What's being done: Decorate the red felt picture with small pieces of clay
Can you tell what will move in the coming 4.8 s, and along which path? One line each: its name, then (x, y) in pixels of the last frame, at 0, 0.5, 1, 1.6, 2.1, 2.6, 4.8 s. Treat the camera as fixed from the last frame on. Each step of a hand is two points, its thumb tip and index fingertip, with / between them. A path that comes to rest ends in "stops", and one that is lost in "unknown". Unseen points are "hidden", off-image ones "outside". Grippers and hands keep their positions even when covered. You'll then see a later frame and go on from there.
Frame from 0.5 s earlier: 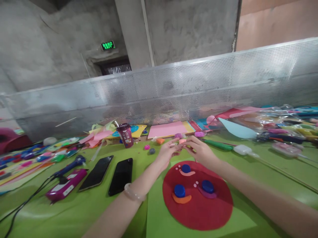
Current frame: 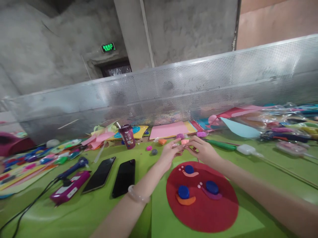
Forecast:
left hand: (185, 146)/(182, 138) (185, 146)/(183, 139) (183, 144)/(182, 139) (184, 144)/(184, 139) (183, 145)/(184, 140) (184, 147)/(185, 144) (181, 148)/(182, 148)
right hand: (187, 147)/(185, 148) (187, 146)/(185, 147) (190, 144)/(185, 143) (187, 147)/(182, 146) (185, 152)/(185, 153) (172, 178)/(169, 182) unknown

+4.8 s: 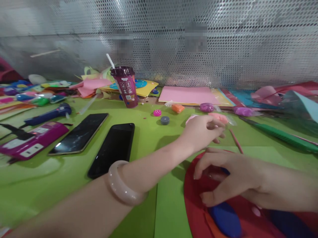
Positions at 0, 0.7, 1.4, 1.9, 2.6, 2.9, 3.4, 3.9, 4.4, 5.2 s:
left hand: (223, 129)/(226, 129) (225, 126)/(226, 127) (230, 114)/(225, 121) (233, 115)/(227, 125) (230, 120)/(220, 113) (231, 118)/(217, 111) (234, 117)/(220, 112) (233, 118)/(221, 114) (236, 119)/(224, 115) (233, 118)/(222, 114)

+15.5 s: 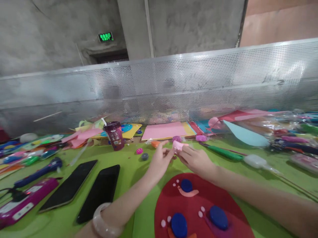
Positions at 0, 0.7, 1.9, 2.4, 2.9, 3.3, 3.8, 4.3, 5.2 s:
light pink clay in clear wrapper: (178, 145) (173, 151) (175, 154) (174, 154) (169, 154) (171, 151) (174, 160) (174, 162) (167, 152)
left hand: (175, 148)/(170, 143) (175, 154)/(164, 141) (178, 158)/(169, 133) (175, 160)/(169, 137) (176, 158)/(164, 136) (174, 150)/(162, 133) (174, 149)/(161, 132) (174, 149)/(159, 132) (170, 155)/(165, 145)

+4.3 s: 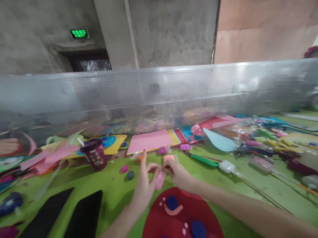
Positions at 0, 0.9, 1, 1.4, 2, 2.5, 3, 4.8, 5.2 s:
light pink clay in clear wrapper: (160, 180) (153, 166) (157, 169) (158, 171) (158, 172) hidden hidden (156, 171) (156, 171)
magenta clay in clear wrapper: hidden (283, 133) (283, 133) (266, 131) (244, 128) (160, 177) (161, 182) (166, 184) (169, 185)
left hand: (159, 167)/(144, 150) (156, 170)/(151, 159) (157, 171)/(150, 158) (158, 169)/(151, 156) (155, 168)/(151, 153) (172, 182)/(158, 155) (171, 183)/(162, 159) unknown
right hand: (165, 168)/(164, 171) (165, 160)/(165, 157) (176, 145)/(175, 143) unknown

